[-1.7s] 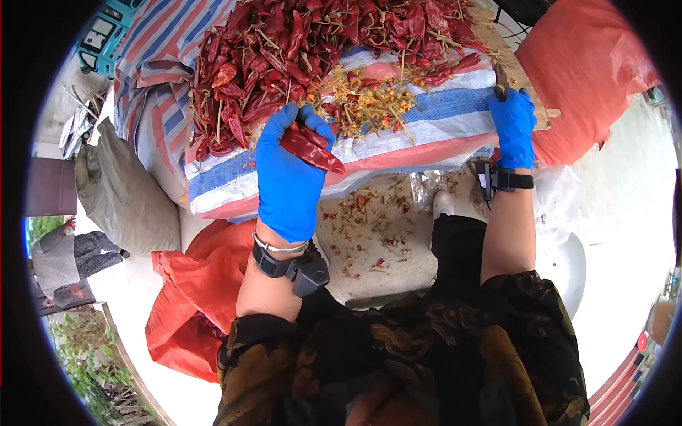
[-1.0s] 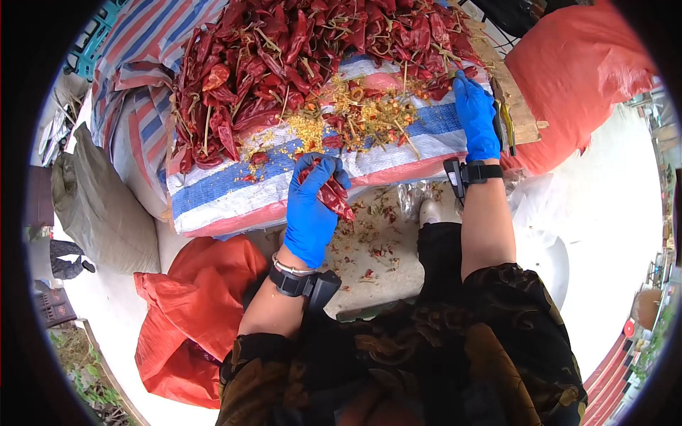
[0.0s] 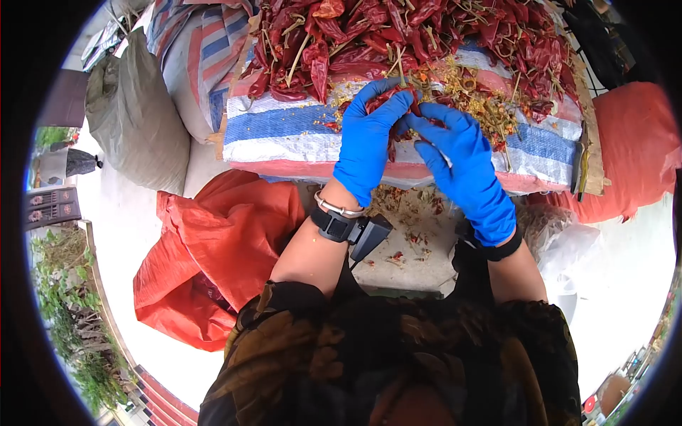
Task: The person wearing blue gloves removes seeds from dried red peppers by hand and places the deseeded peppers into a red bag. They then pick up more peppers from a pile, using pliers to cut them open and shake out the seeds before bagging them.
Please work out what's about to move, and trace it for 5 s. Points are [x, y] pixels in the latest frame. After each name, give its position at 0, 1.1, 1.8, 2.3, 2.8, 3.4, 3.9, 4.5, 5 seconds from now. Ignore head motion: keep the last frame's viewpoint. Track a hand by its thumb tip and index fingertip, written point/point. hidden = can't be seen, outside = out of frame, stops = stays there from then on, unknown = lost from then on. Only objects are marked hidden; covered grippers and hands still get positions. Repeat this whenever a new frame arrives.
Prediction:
bunch of dried red peppers: [390, 106] [413, 122] [398, 119] [400, 118] [411, 139] [406, 138] [384, 123] [388, 127] [407, 109]
small dried red pepper with stem: hidden hidden [440, 107] [425, 115] [432, 121] [418, 115] hidden hidden hidden
left hand: [404, 97]/[399, 83] [431, 129]/[422, 114] [423, 118]/[405, 100] [418, 111]/[410, 101] [418, 116]/[418, 108] [401, 110]/[402, 106] [376, 98]/[377, 94] [378, 99]/[377, 90] [404, 88]/[399, 75]
right hand: [425, 141]/[414, 117] [511, 88]/[512, 76] [453, 122]/[453, 110] [438, 128]/[441, 107] [455, 116]/[442, 113] [465, 104]/[449, 95] [476, 100]/[478, 74] [543, 94]/[560, 78] [536, 74]/[539, 61]

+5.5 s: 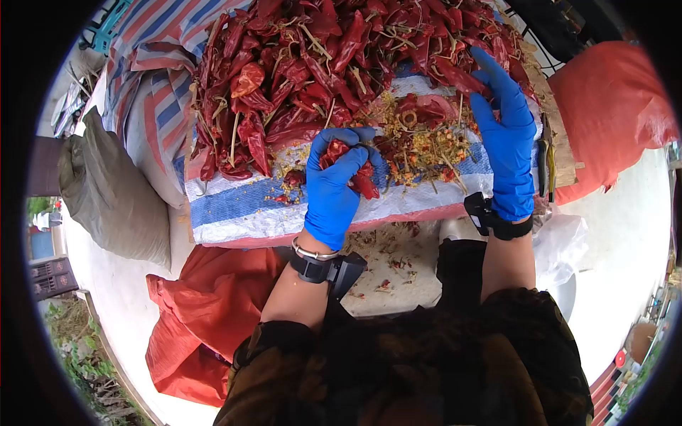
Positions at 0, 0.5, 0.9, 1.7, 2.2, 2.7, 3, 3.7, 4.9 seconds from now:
bunch of dried red peppers: [350, 164] [358, 159] [372, 164] [374, 175] [373, 177] [375, 166] [373, 161] [353, 166] [373, 154]
long dried red pepper with stem: [458, 77] [382, 144] [396, 154] [391, 164] [390, 162] [390, 150] hidden hidden hidden
left hand: [364, 157]/[356, 138] [383, 161]/[375, 136] [391, 172]/[378, 144] [397, 178]/[390, 162] [386, 178]/[384, 151] [392, 162]/[386, 144] [394, 162]/[385, 150] [330, 136]/[345, 135] [399, 164]/[383, 134]
right hand: [476, 95]/[482, 60] [401, 153]/[394, 126] [402, 151]/[395, 139] [405, 145]/[400, 149] [404, 139]/[402, 148] [411, 133]/[410, 134] [449, 113]/[452, 112] [469, 99]/[470, 80] [401, 146]/[399, 134]

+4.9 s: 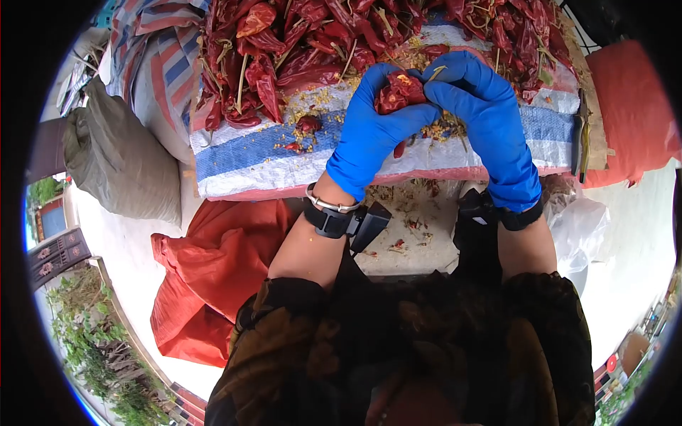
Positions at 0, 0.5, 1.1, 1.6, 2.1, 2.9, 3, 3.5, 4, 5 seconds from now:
bunch of dried red peppers: [400, 98] [404, 107] [409, 116] [405, 122] [411, 113] [410, 116] [408, 114] [413, 116] [408, 117] [414, 118]
left hand: [430, 111]/[412, 78] [435, 118]/[415, 89] [428, 115]/[428, 90] [417, 109]/[433, 103] [440, 118]/[438, 104] [420, 103]/[428, 92] [420, 104]/[428, 91] [431, 124]/[434, 97] [420, 115]/[426, 90] [434, 125]/[431, 93]
right hand: [434, 91]/[433, 78] [447, 85]/[439, 80] [463, 84]/[455, 70] [461, 82]/[449, 84] [453, 80]/[457, 84] [481, 61]/[484, 37] [478, 67]/[482, 39] [450, 103]/[451, 89] [456, 78]/[442, 70] [460, 84]/[447, 81]

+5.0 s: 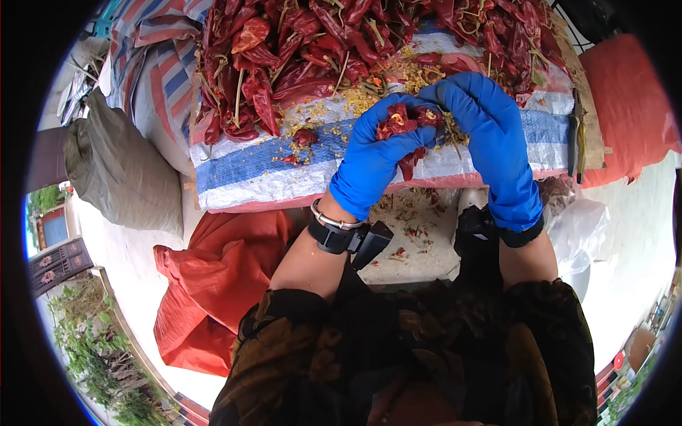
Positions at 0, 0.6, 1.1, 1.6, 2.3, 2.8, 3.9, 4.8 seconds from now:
bunch of dried red peppers: [406, 128] [394, 125] [387, 144] [376, 181] [374, 171] [360, 158] [383, 173] [354, 165]
yellow and black pliers: [578, 136] [579, 128] [580, 124] [629, 128] [559, 194] [463, 207] [471, 194] [469, 195]
left hand: [425, 135]/[422, 103] [412, 126]/[407, 100] [399, 137]/[407, 113] [371, 165]/[391, 143] [383, 157]/[388, 147] [379, 155]/[377, 135] [373, 175]/[394, 155] [374, 166]/[367, 143]
right hand: [449, 93]/[437, 90] [539, 77]/[544, 57] [583, 131]/[586, 119] [624, 142]/[623, 134] [578, 228]/[534, 193] [457, 231]/[459, 190] [465, 210]/[481, 178] [462, 214]/[470, 186]

